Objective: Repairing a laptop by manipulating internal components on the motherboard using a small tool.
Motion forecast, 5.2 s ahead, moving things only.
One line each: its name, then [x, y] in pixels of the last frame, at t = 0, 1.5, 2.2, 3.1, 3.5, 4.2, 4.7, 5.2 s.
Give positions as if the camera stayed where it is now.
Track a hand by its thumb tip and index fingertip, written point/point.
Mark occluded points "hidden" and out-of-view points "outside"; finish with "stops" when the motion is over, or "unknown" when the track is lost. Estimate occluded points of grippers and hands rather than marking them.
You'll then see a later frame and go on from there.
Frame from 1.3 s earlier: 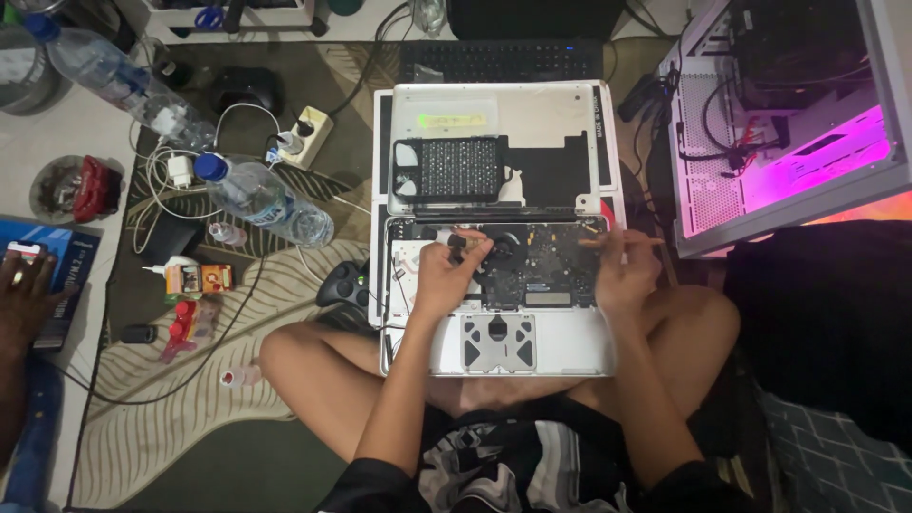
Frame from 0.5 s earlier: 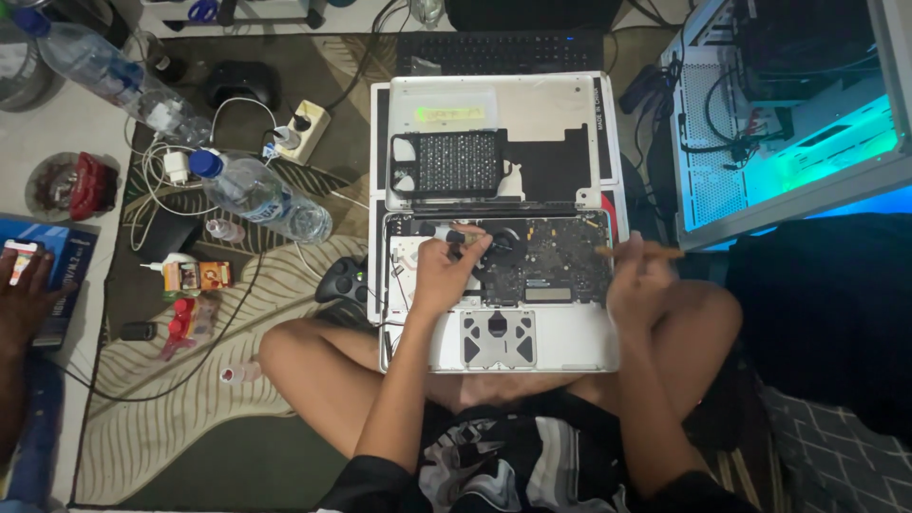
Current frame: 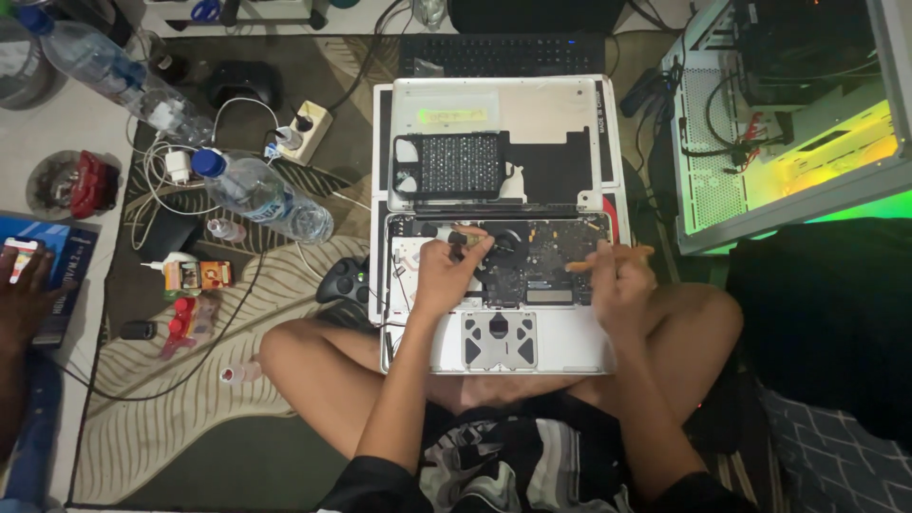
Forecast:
small wooden-handled brush: [608, 259] [605, 254] [646, 296] [602, 279] [588, 280] [564, 275] [543, 286] [525, 277]
right hand: [600, 245]/[585, 269] [599, 249]/[592, 274] [633, 285]/[620, 303] [588, 267]/[582, 284] [574, 268]/[561, 289] [552, 266]/[544, 281] [524, 282]/[530, 295] [513, 271]/[507, 282]

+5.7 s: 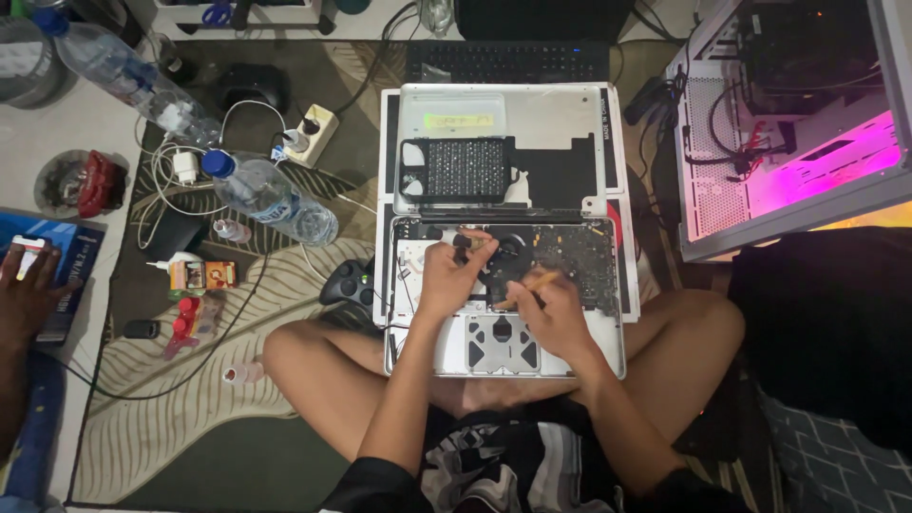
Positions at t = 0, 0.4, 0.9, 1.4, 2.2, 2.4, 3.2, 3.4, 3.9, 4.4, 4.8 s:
small wooden-handled brush: [529, 289] [538, 288] [558, 276] [568, 272] [574, 271] [581, 273] [575, 263] [570, 267] [563, 254] [572, 253] [578, 254]
right hand: [510, 285]/[516, 308] [527, 281]/[528, 303] [546, 268]/[540, 286] [551, 267]/[548, 285] [562, 260]/[555, 282] [567, 263]/[560, 286] [563, 259]/[557, 276] [563, 261]/[554, 279] [548, 252]/[542, 262] [559, 249]/[556, 271] [565, 248]/[559, 265]

